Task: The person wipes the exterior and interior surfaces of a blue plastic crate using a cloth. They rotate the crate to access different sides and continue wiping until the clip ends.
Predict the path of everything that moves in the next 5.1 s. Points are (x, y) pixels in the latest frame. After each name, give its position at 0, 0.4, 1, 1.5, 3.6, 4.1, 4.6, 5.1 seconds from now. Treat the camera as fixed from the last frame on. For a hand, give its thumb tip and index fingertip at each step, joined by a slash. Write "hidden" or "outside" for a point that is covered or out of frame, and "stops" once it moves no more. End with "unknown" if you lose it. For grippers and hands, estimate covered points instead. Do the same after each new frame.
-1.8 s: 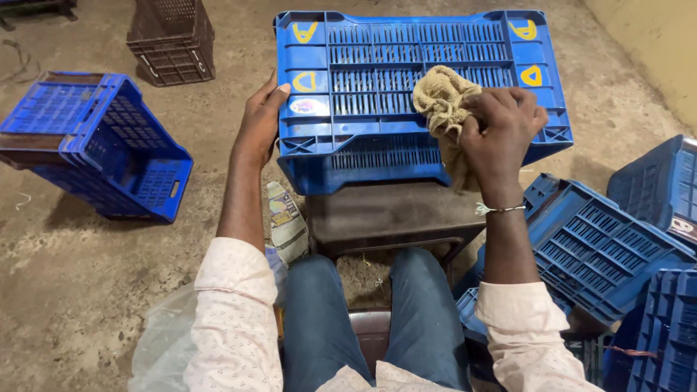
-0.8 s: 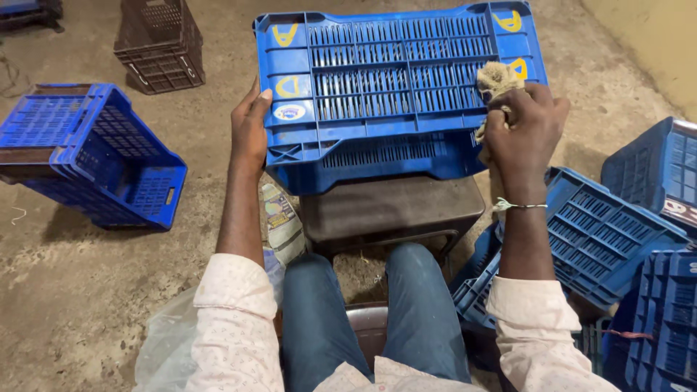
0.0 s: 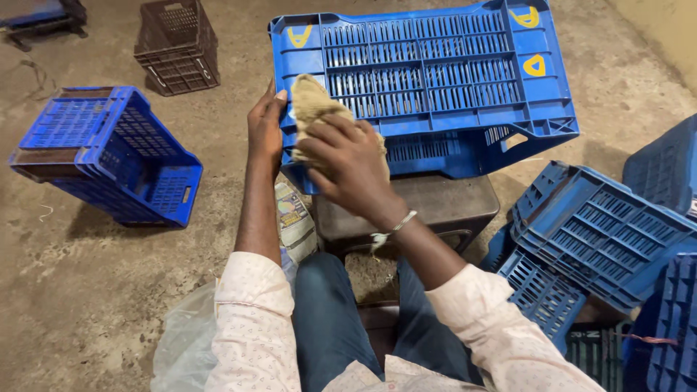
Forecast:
blue plastic crate with yellow letters: (419, 89) (418, 92) (416, 82) (418, 88) (405, 88) stops
beige cloth: (321, 114) (462, 118) (375, 74) (371, 90) (494, 62) (496, 76) (503, 80) (489, 85)
right hand: (309, 170)/(302, 143) (447, 129)/(447, 115) (334, 101)/(339, 60) (352, 12)/outside (528, 34)/(531, 22) (498, 15)/(515, 12) (522, 62)/(542, 60) (516, 24)/(515, 10)

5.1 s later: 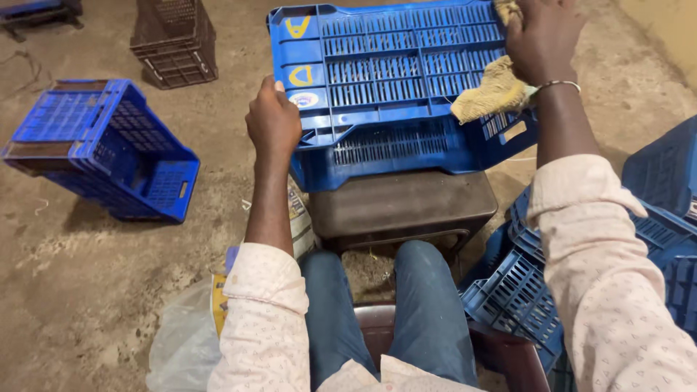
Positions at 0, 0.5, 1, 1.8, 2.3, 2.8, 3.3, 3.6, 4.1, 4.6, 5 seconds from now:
blue plastic crate with yellow letters: (408, 87) (409, 87) (413, 88) (410, 91) (410, 94) (417, 97) (418, 93) (418, 93) (414, 89) (418, 91) (423, 88)
beige cloth: (492, 85) (495, 95) (499, 92) (501, 101) (510, 109) (444, 93) (446, 95) (499, 93) (525, 95) (459, 70) (305, 206)
right hand: (522, 22)/(521, 8) (525, 28)/(526, 14) (517, 38)/(526, 14) (520, 44)/(533, 37) (522, 87)/(541, 87) (394, 114)/(411, 104) (457, 122)/(468, 104) (498, 112)/(510, 103) (554, 91)/(572, 71) (429, 103)/(440, 81) (289, 240)/(307, 195)

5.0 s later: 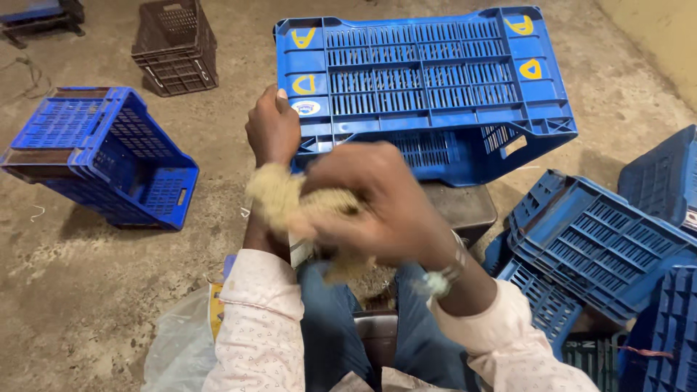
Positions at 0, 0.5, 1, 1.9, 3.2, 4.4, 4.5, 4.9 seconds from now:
blue plastic crate with yellow letters: (419, 96) (418, 112) (413, 100) (422, 92) (414, 104) (414, 101) (415, 101) (421, 100)
beige cloth: (305, 212) (375, 309) (381, 79) (381, 81) (511, 84) (447, 89) (434, 85) (318, 97)
right hand: (290, 245)/(307, 202) (508, 390)/(483, 327) (333, 46)/(346, 8) (315, 44)/(316, 18) (541, 86)/(566, 73) (464, 100)/(468, 75) (442, 102)/(440, 74) (313, 144)/(298, 112)

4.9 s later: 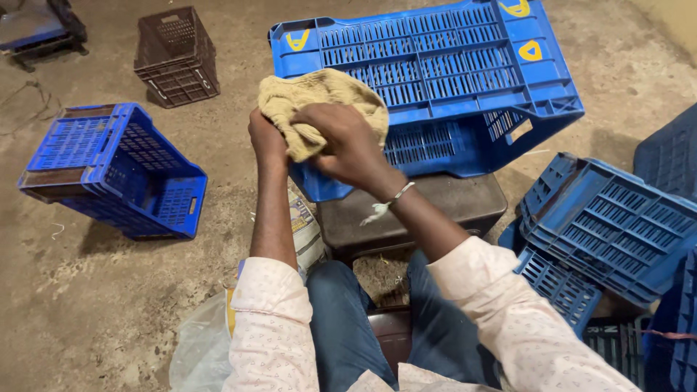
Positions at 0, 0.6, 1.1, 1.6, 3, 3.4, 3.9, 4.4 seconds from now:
blue plastic crate with yellow letters: (420, 96) (413, 99) (420, 95) (416, 97) (415, 97) (422, 102) (403, 102) (431, 155)
beige cloth: (316, 103) (504, 86) (365, 93) (489, 48) (603, 116) (539, 197) (523, 154) (612, 18)
left hand: (273, 100)/(281, 97) (281, 95)/(287, 102) (281, 104)/(284, 95) (283, 96)/(288, 98) (281, 96)/(285, 100) (286, 106)/(295, 96) (302, 144)/(270, 116) (271, 70)/(281, 72)
right hand: (315, 151)/(298, 120) (542, 80)/(544, 54) (297, 105)/(278, 72) (486, 42)/(495, 16) (679, 32)/(689, 13) (542, 163)/(542, 150) (537, 130)/(538, 115) outside

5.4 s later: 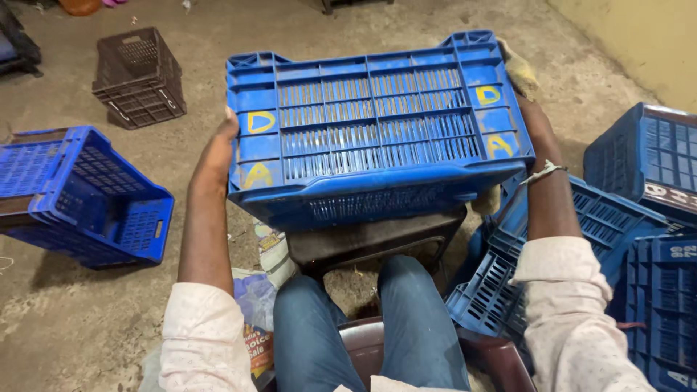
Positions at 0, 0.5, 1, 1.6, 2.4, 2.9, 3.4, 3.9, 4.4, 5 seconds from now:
blue plastic crate with yellow letters: (376, 131) (378, 147) (374, 158) (376, 151) (363, 168) (363, 168) (363, 168) (369, 165) (351, 160) (341, 147)
beige cloth: (521, 78) (557, 58) (468, 88) (347, 128) (331, 129) (364, 105) (396, 84) (359, 120) (374, 77) (281, 107)
left hand: (233, 113)/(254, 109) (247, 109)/(257, 119) (249, 112)/(232, 117) (248, 116)/(235, 116) (304, 56)/(303, 32) unknown
right hand: (510, 95)/(495, 95) (584, 40)/(586, 24) unknown

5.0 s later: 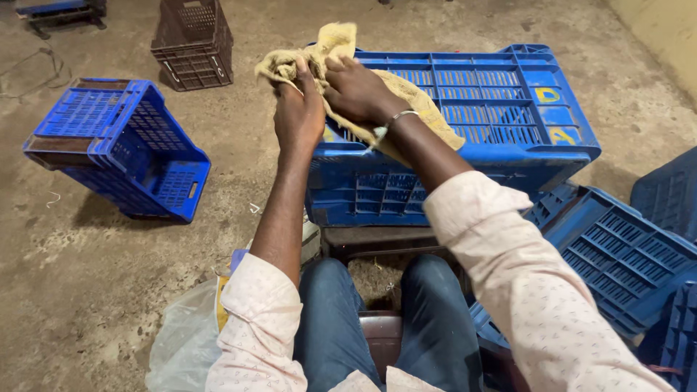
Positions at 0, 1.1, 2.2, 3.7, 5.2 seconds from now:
blue plastic crate with yellow letters: (446, 133) (444, 138) (429, 138) (437, 140) (438, 140)
beige cloth: (354, 87) (362, 111) (353, 141) (326, 104) (473, 114)
left hand: (304, 67)/(285, 81) (318, 68)/(267, 71) (306, 67)/(276, 74) (285, 67)/(282, 73) (293, 67)/(298, 72)
right hand: (323, 92)/(329, 85) (342, 66)/(357, 70) (304, 74)/(316, 70) (328, 109)/(318, 87) (502, 135)/(480, 110)

